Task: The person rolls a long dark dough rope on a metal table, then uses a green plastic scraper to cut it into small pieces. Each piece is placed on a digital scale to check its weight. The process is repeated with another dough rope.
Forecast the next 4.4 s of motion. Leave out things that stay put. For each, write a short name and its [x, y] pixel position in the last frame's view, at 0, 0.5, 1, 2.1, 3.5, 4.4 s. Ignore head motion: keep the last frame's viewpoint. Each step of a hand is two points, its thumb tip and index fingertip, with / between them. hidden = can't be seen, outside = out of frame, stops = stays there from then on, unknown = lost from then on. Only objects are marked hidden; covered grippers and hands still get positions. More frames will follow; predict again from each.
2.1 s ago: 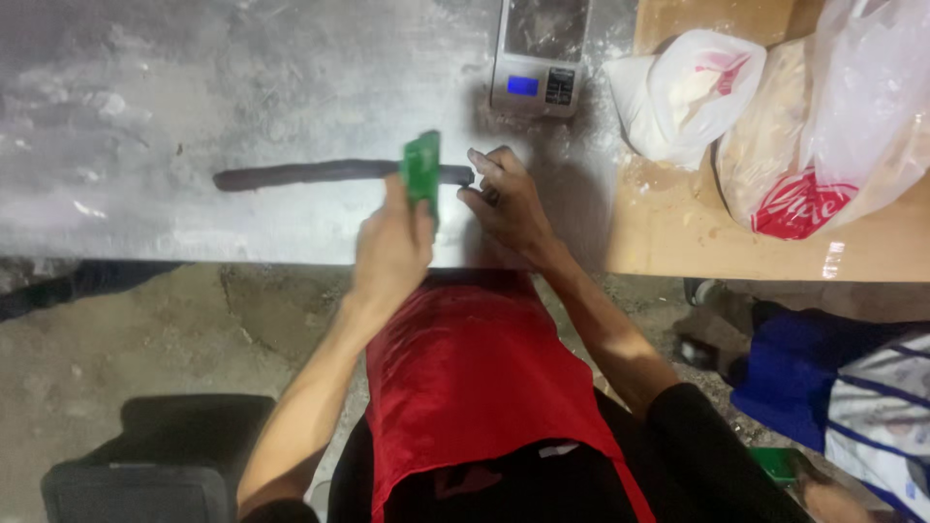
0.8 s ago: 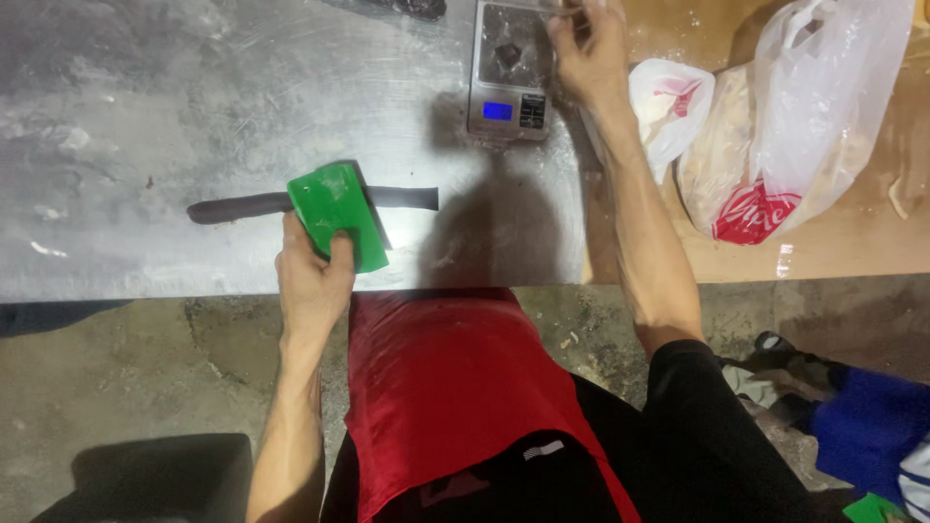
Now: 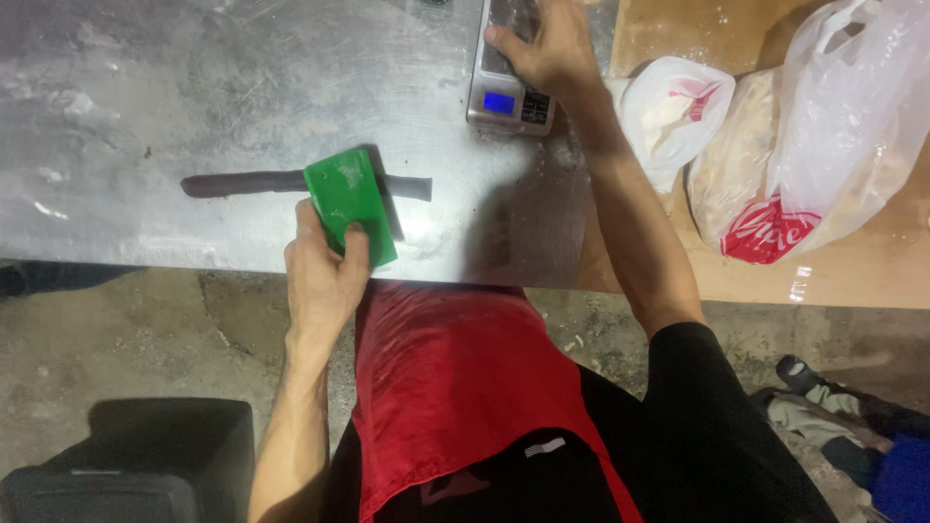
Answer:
green plastic scraper: [350, 205] [407, 186] [421, 170] [322, 182] [399, 161] [385, 160]
small dark dough piece: [467, 134] [439, 185] [438, 185] [514, 43] [421, 185] [449, 177]
left hand: [351, 225]/[338, 209] [406, 220]/[396, 203] [428, 204]/[416, 190] [323, 202]/[314, 185] [412, 196]/[400, 187] [396, 193]/[385, 183]
right hand: [493, 35]/outside [432, 202]/[430, 171] [438, 197]/[433, 175] outside [417, 196]/[420, 158] [444, 191]/[448, 159]

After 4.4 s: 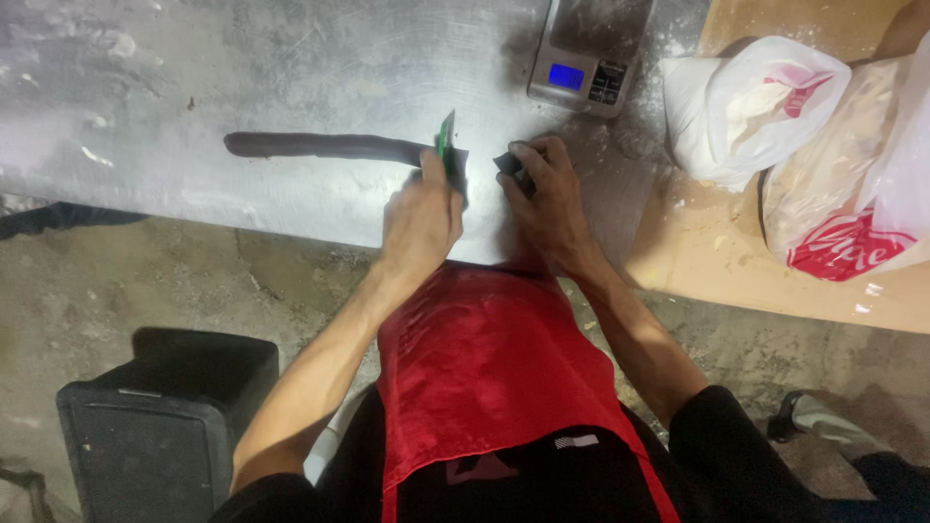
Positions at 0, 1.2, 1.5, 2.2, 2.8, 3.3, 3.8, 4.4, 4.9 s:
green plastic scraper: [446, 142] [403, 136] [402, 138] [381, 136] [351, 129] [376, 132] [347, 136] [282, 139] [316, 183]
small dark dough piece: [510, 164] [519, 166] [520, 168] [524, 168] [527, 170] [525, 172] [529, 169] [563, 146] [616, 14]
left hand: [454, 179]/[443, 167] [407, 182]/[399, 172] [411, 191]/[390, 167] [394, 174]/[380, 166] [364, 175]/[358, 168] [388, 177]/[375, 157] [362, 175]/[347, 165] [284, 172]/[274, 146] [318, 202]/[313, 182]
right hand: [504, 179]/[512, 145] [507, 181]/[520, 142] [510, 184]/[521, 146] [509, 183]/[519, 144] [516, 185]/[525, 146] [517, 187]/[524, 149] [521, 185]/[529, 151] [549, 159]/[560, 129] outside

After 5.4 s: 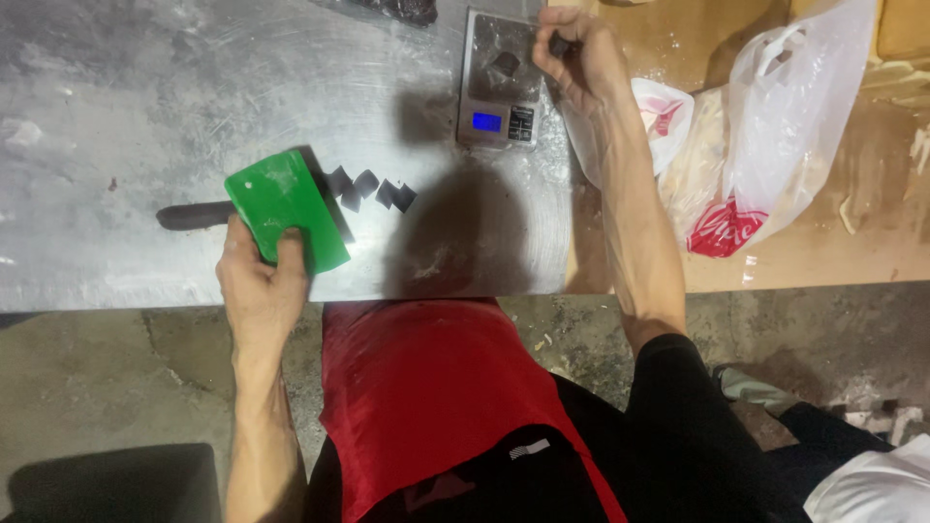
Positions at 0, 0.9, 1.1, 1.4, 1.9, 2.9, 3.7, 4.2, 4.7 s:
green plastic scraper: [285, 211] [306, 218] [305, 219] [301, 216] [292, 211] [258, 242] [296, 226] [216, 244] [278, 260]
small dark dough piece: [403, 198] [403, 198] [409, 192] [517, 58] [512, 63] [424, 179] hidden hidden hidden
small dark dough piece: hidden hidden hidden hidden hidden hidden [327, 217] [465, 108] [504, 56]
left hand: [286, 228]/[280, 205] [306, 235]/[302, 223] [304, 240]/[299, 232] [303, 232]/[295, 212] [292, 229]/[283, 203] [260, 264]/[255, 255] [282, 271]/[279, 244] [215, 266]/[228, 258] [275, 278]/[278, 267]
right hand: [563, 18]/[545, 9] [443, 141]/[429, 134] [403, 209]/[407, 194] [505, 72]/[510, 44] [554, 36]/[542, 18] [428, 194]/[421, 183] [321, 228]/[329, 208] [473, 130]/[470, 92] [555, 21]/[546, 14]

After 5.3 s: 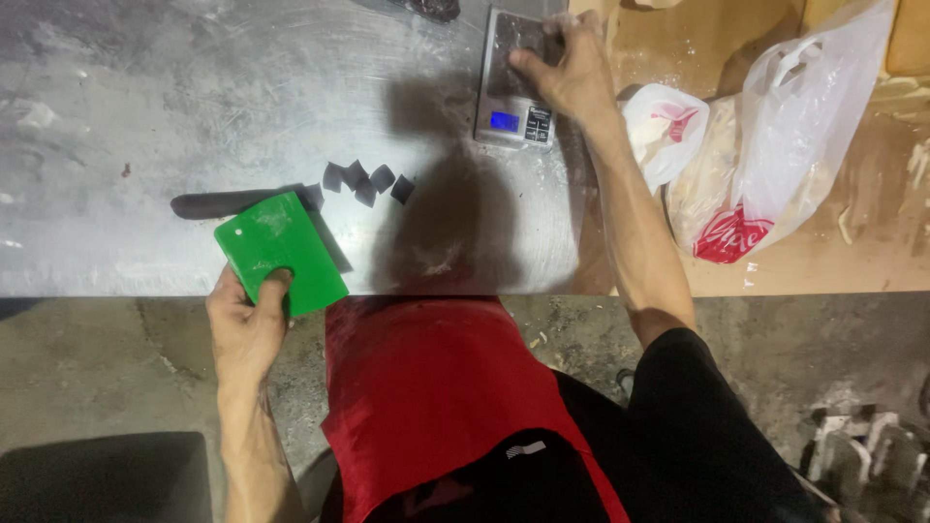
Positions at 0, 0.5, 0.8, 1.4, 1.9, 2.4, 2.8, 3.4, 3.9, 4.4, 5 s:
green plastic scraper: [280, 253] [261, 245] [258, 251] [290, 254] [283, 245] [272, 242] [253, 240] [290, 228] [392, 150] [388, 148] [322, 163]
small dark dough piece: [403, 189] [403, 189] [399, 184] [389, 171] [520, 70] [520, 70] [525, 69] [473, 107] [416, 167] [424, 164] [518, 67]
small dark dough piece: [403, 45] [270, 32] hidden hidden hidden hidden hidden hidden hidden hidden hidden
left hand: [279, 271]/[282, 258] [261, 262]/[266, 247] [262, 268]/[264, 249] [293, 278]/[292, 261] [287, 267]/[285, 248] [274, 264]/[274, 243] [255, 260]/[255, 239] [293, 259]/[281, 223] [395, 184]/[379, 170] [384, 178]/[362, 142] [315, 180]/[320, 159]
right hand: [517, 54]/[547, 32] [291, 30]/[304, 20] [379, 196]/[385, 109] [385, 185]/[385, 173] [554, 65]/[548, 20] [555, 49]/[553, 22] [537, 79]/[532, 32] [473, 130]/[463, 108] [416, 180]/[410, 154] [425, 176]/[419, 165] [553, 69]/[546, 11]

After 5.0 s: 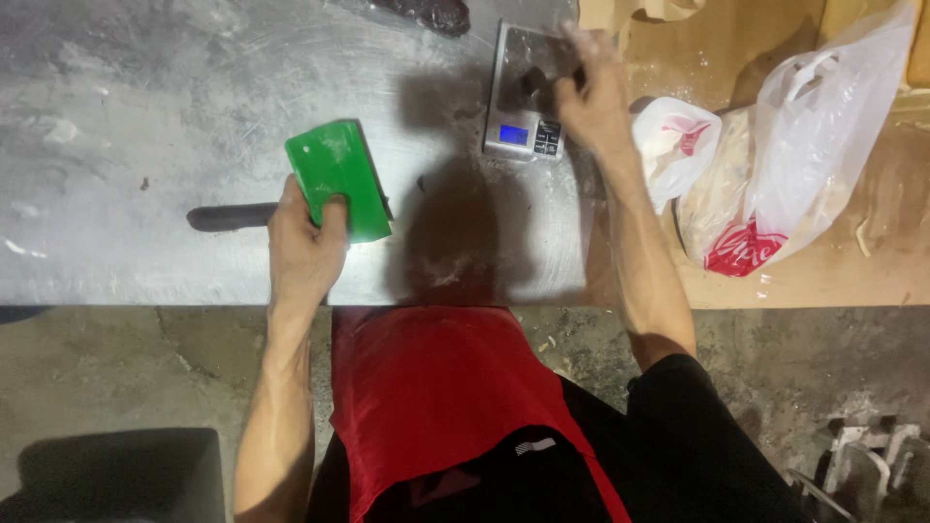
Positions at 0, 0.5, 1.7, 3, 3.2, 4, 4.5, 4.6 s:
green plastic scraper: [337, 180] [345, 196] [344, 201] [347, 204] [232, 229] [247, 236] [317, 223] [319, 224]
small dark dough piece: [532, 81] [531, 78] [549, 76] [446, 166] [331, 110] hidden hidden hidden
left hand: [330, 196]/[336, 176] [341, 216]/[345, 202] [340, 219]/[341, 200] [341, 227]/[345, 193] [236, 249]/[241, 228] [252, 256]/[252, 230] [322, 263]/[308, 252] [323, 263]/[308, 250]
right hand: [567, 83]/[561, 26] [524, 90]/[536, 56] [596, 49]/[586, 25] [441, 158]/[429, 146] [308, 124]/[314, 101] [423, 191]/[401, 174] [348, 234]/[340, 208] [347, 235]/[343, 209]

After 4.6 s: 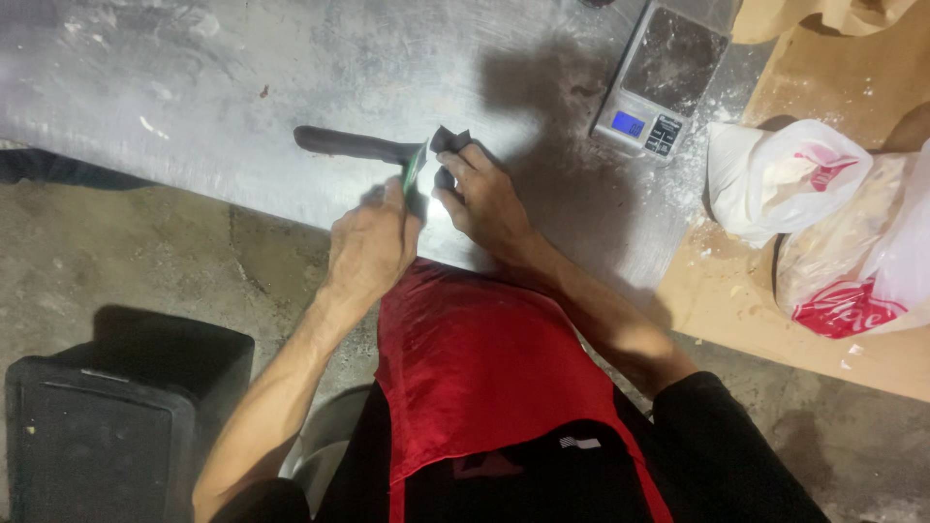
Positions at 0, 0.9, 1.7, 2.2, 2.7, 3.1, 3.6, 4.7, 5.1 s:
green plastic scraper: [414, 171] [375, 189] [391, 184] [375, 174] [381, 176] [368, 194] [388, 170] [364, 182] [345, 186]
small dark dough piece: [461, 141] [461, 141] [461, 141] [461, 141] [461, 141] [637, 67] [660, 69] [661, 70] hidden
small dark dough piece: [445, 179] [601, 117] [675, 72] [605, 92] [534, 111] hidden hidden hidden hidden
left hand: [408, 211]/[396, 195] [369, 206]/[378, 204] [384, 203]/[388, 201] [369, 193]/[374, 187] [374, 196]/[382, 184] [368, 211]/[372, 204] [387, 188]/[389, 186] [364, 203]/[367, 198] [347, 203]/[351, 195]
right hand: [437, 189]/[439, 162] [610, 122]/[613, 103] [756, 25]/[757, 10] [672, 68]/[715, 39] [515, 130]/[513, 106] [612, 88]/[617, 69] [813, 22]/[762, 35] [662, 86]/[672, 51] [453, 156]/[450, 123]

